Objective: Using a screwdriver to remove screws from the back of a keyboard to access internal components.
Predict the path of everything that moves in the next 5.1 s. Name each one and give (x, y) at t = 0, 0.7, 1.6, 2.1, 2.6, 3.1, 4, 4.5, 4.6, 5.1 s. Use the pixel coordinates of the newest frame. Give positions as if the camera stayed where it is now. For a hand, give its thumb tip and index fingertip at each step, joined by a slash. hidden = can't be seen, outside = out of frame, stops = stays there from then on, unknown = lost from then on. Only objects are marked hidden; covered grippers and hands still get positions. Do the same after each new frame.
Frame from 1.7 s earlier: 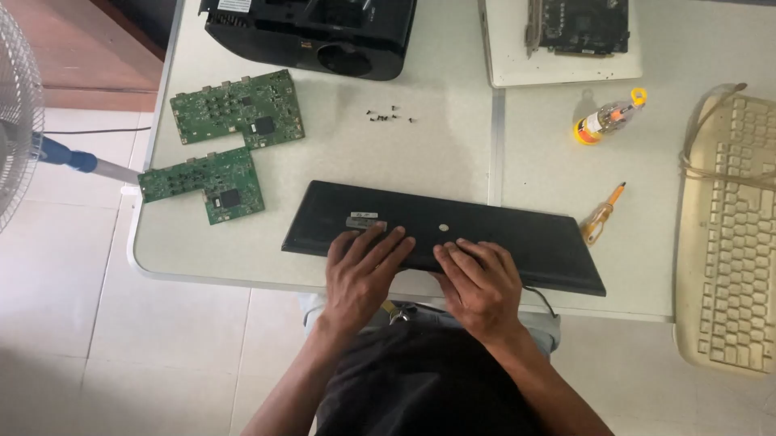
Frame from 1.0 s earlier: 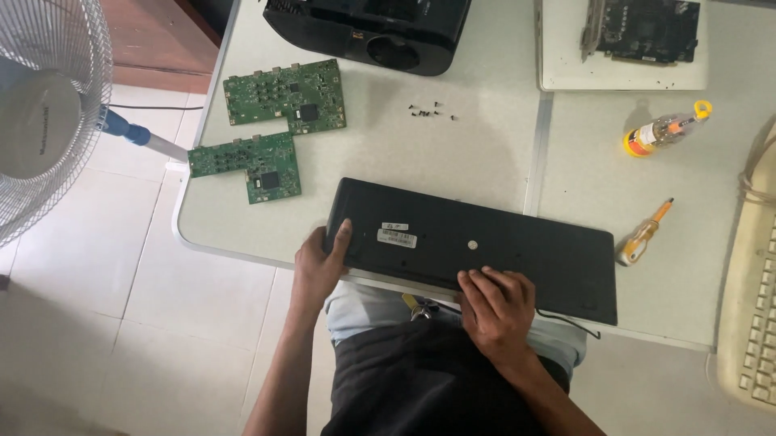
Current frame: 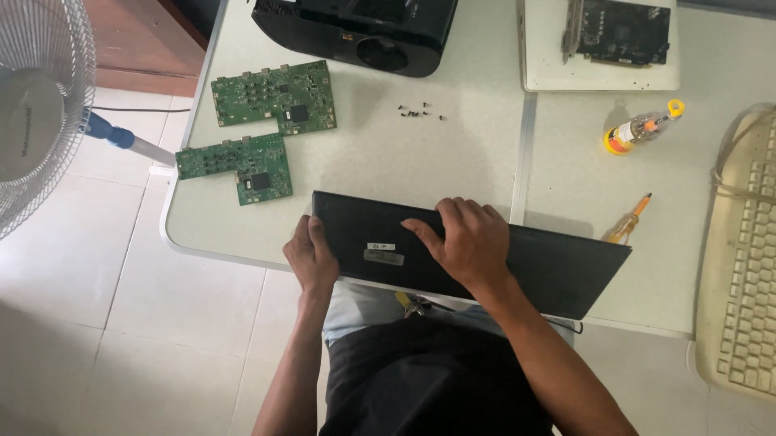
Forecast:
black keyboard: (461, 254) (465, 258) (470, 256) (468, 246) (465, 249) (464, 251) (464, 254) (465, 243) (461, 234) (438, 223)
left hand: (309, 219)/(321, 239) (286, 205)/(325, 218) (308, 187)/(332, 214) (306, 175)/(329, 194) (296, 176)/(322, 195) (477, 243)/(467, 217) (476, 238)/(469, 224) (480, 217)/(475, 209) (469, 205)/(467, 198) (482, 222)/(474, 197)
right hand: (408, 226)/(441, 212) (406, 240)/(445, 233) (369, 227)/(402, 223) (496, 230)/(519, 223) (493, 238)/(515, 235) (492, 247)/(517, 236) (480, 243)/(488, 234) (488, 230)/(494, 215) (514, 233)/(552, 187) (576, 249)/(582, 233)

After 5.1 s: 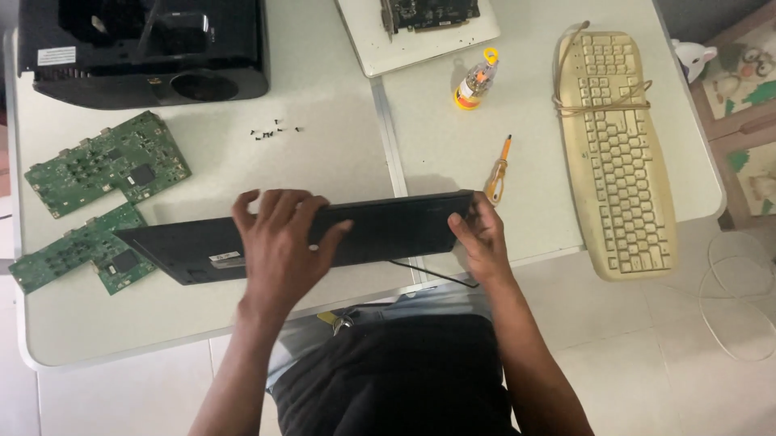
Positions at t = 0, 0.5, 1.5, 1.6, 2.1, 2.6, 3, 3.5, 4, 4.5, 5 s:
black keyboard: (309, 239) (309, 232) (313, 206) (313, 210) (312, 221) (314, 223) (315, 228) (328, 230) (338, 234) (349, 234) (359, 226)
left hand: (345, 224)/(326, 204) (430, 195)/(416, 194) (383, 272)/(366, 208) (350, 253)/(350, 214) (354, 242)/(361, 218) (384, 238)/(379, 213) (386, 240)/(378, 220) (309, 260)/(290, 240) (323, 262)/(303, 244) (250, 286)/(222, 271) (262, 280)/(236, 266)
right hand: (452, 213)/(453, 195) (451, 203)/(445, 207) (440, 214)/(439, 202) (444, 209)/(442, 202) (410, 246)/(439, 193) (384, 239)/(388, 214) (383, 244)/(389, 218) (358, 260)/(363, 226) (327, 263)/(325, 242) (336, 270)/(335, 241) (303, 271)/(300, 246)

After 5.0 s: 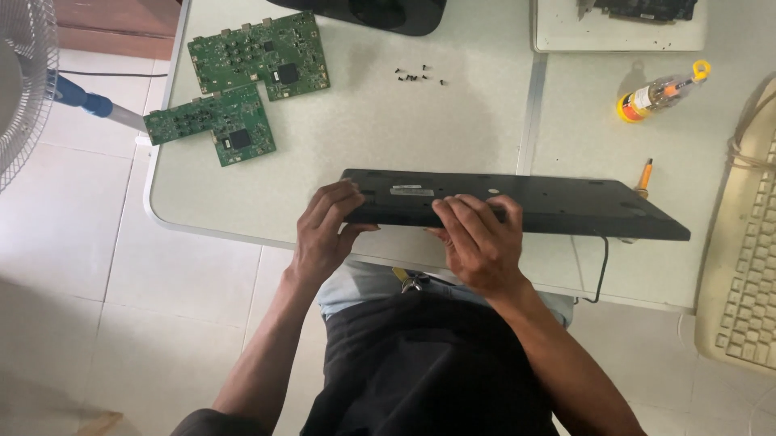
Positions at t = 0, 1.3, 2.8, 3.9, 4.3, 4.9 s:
black keyboard: (500, 203) (439, 211) (379, 203) (431, 202) (433, 203) (438, 202)
yellow-handled screwdriver: (643, 188) (643, 188) (643, 188) (644, 201) (632, 205) (597, 237)
orange screwdriver shaft: (646, 172) (646, 172) (646, 172) (648, 167) (627, 172) (588, 216)
left hand: (379, 219)/(364, 197) (307, 205)/(308, 189) (252, 168)/(261, 176) (317, 170)/(298, 171) (321, 170)/(301, 167) (387, 132)/(374, 117)
right hand: (427, 226)/(433, 201) (600, 210)/(607, 196) (648, 266)/(654, 257) (628, 214)/(653, 210) (624, 217)/(625, 215) (580, 232)/(593, 239)

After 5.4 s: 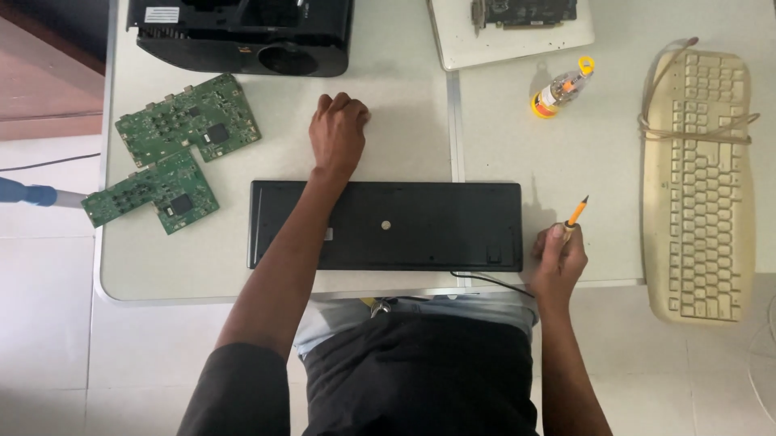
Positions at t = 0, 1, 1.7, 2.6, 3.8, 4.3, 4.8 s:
yellow-handled screwdriver: (567, 231) (562, 230) (561, 231) (386, 195) (432, 170) (411, 214) (401, 213)
orange screwdriver shaft: (578, 211) (572, 211) (571, 211) (345, 220) (355, 221) (327, 219) (352, 225)
left hand: (364, 116)/(363, 114) (319, 206)/(315, 204) (338, 226)/(339, 220) (330, 231)/(330, 227) (351, 237)/(354, 232) (337, 219)/(341, 208) (355, 230)/(345, 211)
right hand: (562, 223)/(543, 241) (556, 226)/(543, 236) (554, 226)/(543, 239) (373, 199)/(394, 176) (429, 167)/(453, 142) (407, 217)/(434, 195) (401, 208)/(422, 191)

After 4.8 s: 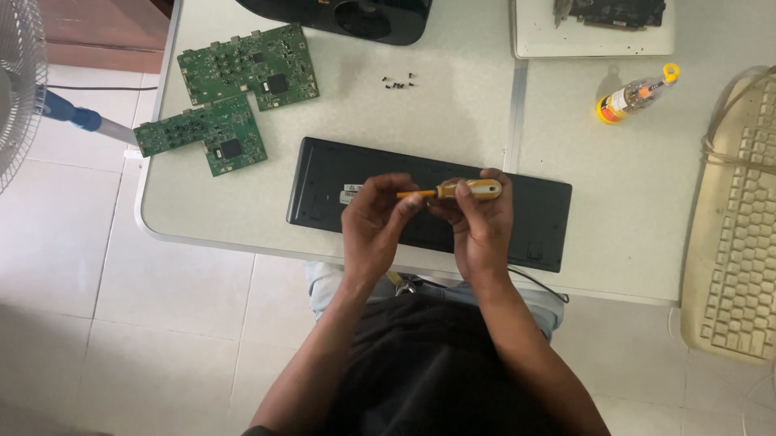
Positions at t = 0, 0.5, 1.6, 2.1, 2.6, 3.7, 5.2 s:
yellow-handled screwdriver: (466, 190) (443, 153) (416, 84) (367, 128) (308, 180) (434, 76) (302, 209)
orange screwdriver shaft: (416, 194) (404, 180) (482, 92) (426, 117) (369, 143) hidden hidden
left hand: (417, 199)/(409, 179) (373, 194)/(373, 184) (349, 199)/(336, 188) (286, 209)/(259, 192) (295, 210)/(258, 193) (299, 199)/(283, 181) (305, 227)/(278, 195)
right hand: (464, 186)/(486, 173) (421, 162)/(471, 118) (426, 88)/(410, 81) (375, 140)/(366, 126) (322, 185)/(315, 177) (418, 81)/(428, 78) (311, 213)/(310, 209)

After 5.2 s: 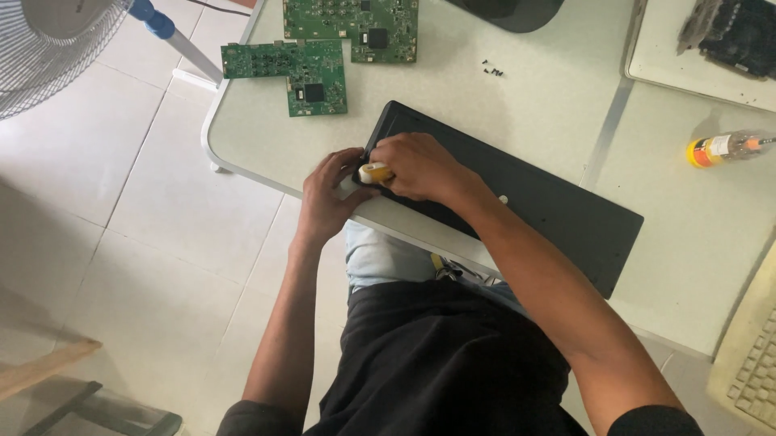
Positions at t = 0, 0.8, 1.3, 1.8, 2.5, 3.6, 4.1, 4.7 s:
yellow-handled screwdriver: (377, 173) (402, 132) (522, 67) (495, 61) (443, 206) (538, 82) (517, 74) (598, 223)
orange screwdriver shaft: hidden hidden hidden (556, 98) hidden hidden (576, 114) hidden
left hand: (379, 192)/(362, 153) (382, 192)/(368, 166) (383, 192)/(371, 171) (389, 194)/(371, 170) (444, 218)/(423, 193) (439, 212)/(431, 202) (440, 212)/(432, 203) (529, 259)/(524, 239)
right hand: (384, 179)/(386, 175) (389, 154)/(395, 144) (503, 71)/(515, 77) (481, 64)/(491, 71) (448, 211)/(447, 201) (520, 85)/(524, 86) (504, 75)/(508, 79) (573, 222)/(570, 216)

